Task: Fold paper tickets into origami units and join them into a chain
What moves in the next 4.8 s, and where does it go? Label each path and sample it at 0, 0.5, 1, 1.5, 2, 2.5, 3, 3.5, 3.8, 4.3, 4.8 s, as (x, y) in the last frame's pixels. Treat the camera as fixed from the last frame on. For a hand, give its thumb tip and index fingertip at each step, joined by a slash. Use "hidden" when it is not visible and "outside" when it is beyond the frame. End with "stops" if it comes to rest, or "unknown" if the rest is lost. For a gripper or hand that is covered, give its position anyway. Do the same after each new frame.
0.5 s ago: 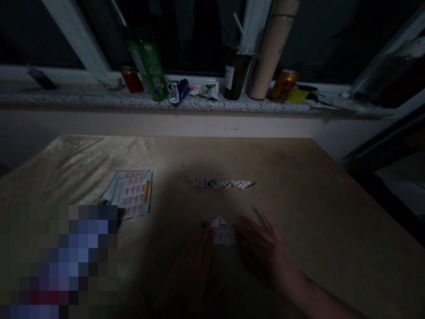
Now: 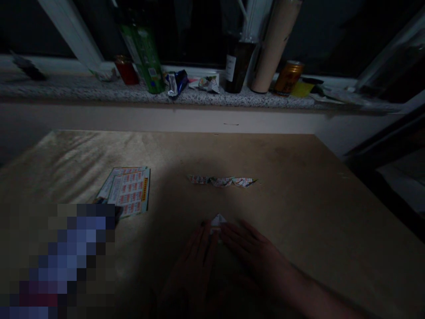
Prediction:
folded triangular paper ticket: (218, 227) (219, 227) (218, 228) (217, 230) (219, 229) (219, 232) (217, 230) (212, 234) (214, 236) (212, 232) (212, 233)
left hand: (225, 284)/(220, 235) (225, 279)/(218, 234) (231, 286)/(221, 240) (227, 289)/(224, 243) (220, 256)/(223, 226) (214, 236)/(219, 216) (213, 236)/(215, 214) (218, 241)/(216, 235) (215, 240)/(212, 243) (211, 233)/(211, 240) (211, 233)/(211, 242)
right hand: (236, 277)/(221, 237) (238, 266)/(221, 239) (237, 265)/(219, 239) (237, 264)/(220, 238) (239, 248)/(224, 232) (240, 247)/(226, 229) (231, 234)/(229, 239) (229, 239)/(226, 241) (230, 234)/(230, 224) (237, 240)/(235, 233) (231, 239)/(227, 228)

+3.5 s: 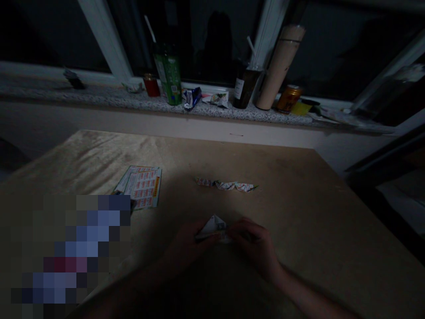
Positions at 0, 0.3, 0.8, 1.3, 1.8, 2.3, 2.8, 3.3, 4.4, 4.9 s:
folded triangular paper ticket: (215, 229) (217, 232) (215, 227) (215, 228) (215, 232) (216, 233) (217, 234) (219, 230) (223, 227) (224, 228)
left hand: (220, 235)/(218, 231) (217, 235)/(214, 239) (214, 227)/(213, 236) (215, 228)/(213, 237) (216, 232)/(213, 242) (217, 235)/(215, 243) (219, 238)/(215, 246) (215, 228)/(216, 239) (211, 222)/(213, 234) (213, 224)/(212, 238)
right hand: (230, 234)/(227, 236) (231, 230)/(231, 221) (238, 235)/(236, 229) (232, 234)/(228, 225) (229, 233)/(228, 243) (225, 237)/(238, 252) (224, 237)/(237, 252) (229, 229)/(237, 242) (233, 224)/(230, 239) (233, 224)/(233, 240)

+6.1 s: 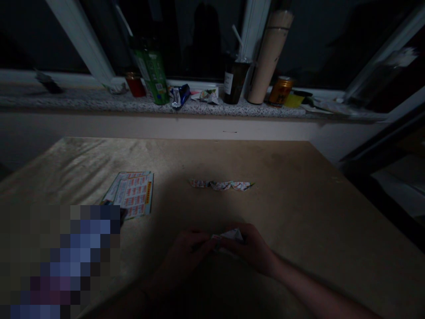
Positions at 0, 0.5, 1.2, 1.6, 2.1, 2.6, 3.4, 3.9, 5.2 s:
folded triangular paper ticket: (228, 238) (226, 238) (233, 233) (233, 233) (228, 238) (230, 241) (233, 237) (232, 236) (226, 224)
left hand: (215, 238)/(215, 252) (211, 234)/(214, 241) (211, 254)/(224, 231) (213, 255)/(221, 225) (214, 241)/(218, 236) (212, 243)/(219, 244) (215, 246)/(219, 248) (215, 247)/(218, 249) (208, 231)/(210, 236)
right hand: (218, 241)/(224, 247) (217, 243)/(219, 247) (222, 233)/(232, 247) (222, 234)/(228, 247) (218, 243)/(221, 251) (218, 244)/(223, 252) (221, 241)/(220, 244) (222, 238)/(221, 240) (225, 235)/(227, 210)

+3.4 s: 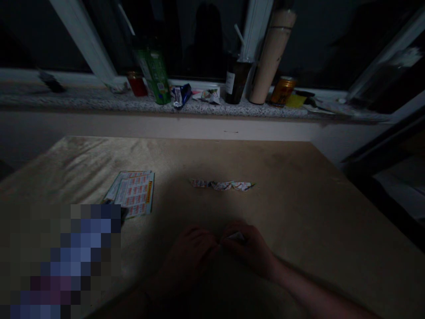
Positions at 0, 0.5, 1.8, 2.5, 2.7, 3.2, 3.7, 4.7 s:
folded triangular paper ticket: (234, 237) (233, 237) (226, 224) (220, 225) (219, 224) (224, 213) (216, 220) (216, 233)
left hand: (216, 247)/(220, 249) (216, 247)/(219, 250) (208, 231)/(210, 236) (203, 224)/(208, 226) (203, 224)/(208, 216) (212, 245)/(216, 220) (213, 247)/(212, 215) (209, 228)/(214, 224)
right hand: (222, 242)/(221, 244) (222, 239)/(221, 240) (226, 235)/(228, 210) (232, 225)/(227, 235) (232, 229)/(225, 234) (235, 220)/(228, 217) (219, 252)/(215, 224) (230, 227)/(229, 223)

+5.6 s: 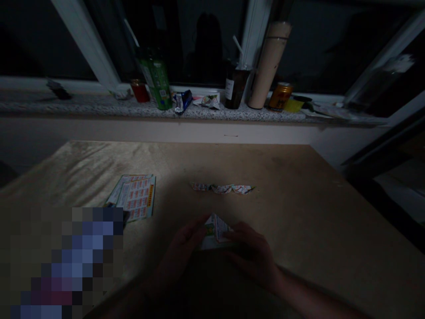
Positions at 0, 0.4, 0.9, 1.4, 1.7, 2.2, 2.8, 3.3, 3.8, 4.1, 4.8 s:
left hand: (206, 228)/(210, 218) (206, 230)/(210, 221) (216, 255)/(218, 231) (215, 249)/(219, 233) (212, 244)/(203, 236) (210, 241)/(208, 238) (208, 238)/(209, 233) (208, 238)/(207, 232) (209, 240)/(204, 242) (209, 238)/(206, 239) (208, 233)/(213, 232)
right hand: (226, 256)/(223, 237) (227, 252)/(228, 240) (230, 245)/(229, 237) (232, 239)/(230, 238) (234, 233)/(232, 231) (233, 235)/(231, 237) (229, 240)/(227, 240) (229, 240)/(226, 227) (231, 238)/(236, 238) (230, 237)/(235, 238) (229, 237)/(232, 231)

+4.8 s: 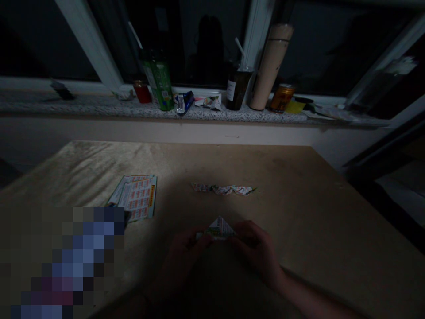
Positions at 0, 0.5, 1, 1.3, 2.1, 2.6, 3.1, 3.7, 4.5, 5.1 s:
folded triangular paper ticket: (219, 229) (219, 242) (220, 241) (219, 238) (225, 238) (227, 234) (224, 231) (222, 233) (221, 228) (217, 225)
left hand: (209, 234)/(214, 233) (214, 250)/(216, 242) (214, 245)/(219, 254) (214, 240)/(220, 256) (219, 245)/(216, 261) (216, 240)/(216, 268) (213, 237)/(218, 256) (218, 240)/(218, 263) (208, 231)/(216, 249) (203, 227)/(212, 247)
right hand: (230, 238)/(233, 232) (228, 249)/(227, 243) (228, 246)/(227, 248) (226, 241)/(227, 248) (223, 244)/(225, 256) (223, 243)/(225, 252) (225, 240)/(227, 254) (226, 239)/(234, 256) (233, 229)/(231, 256) (235, 226)/(230, 250)

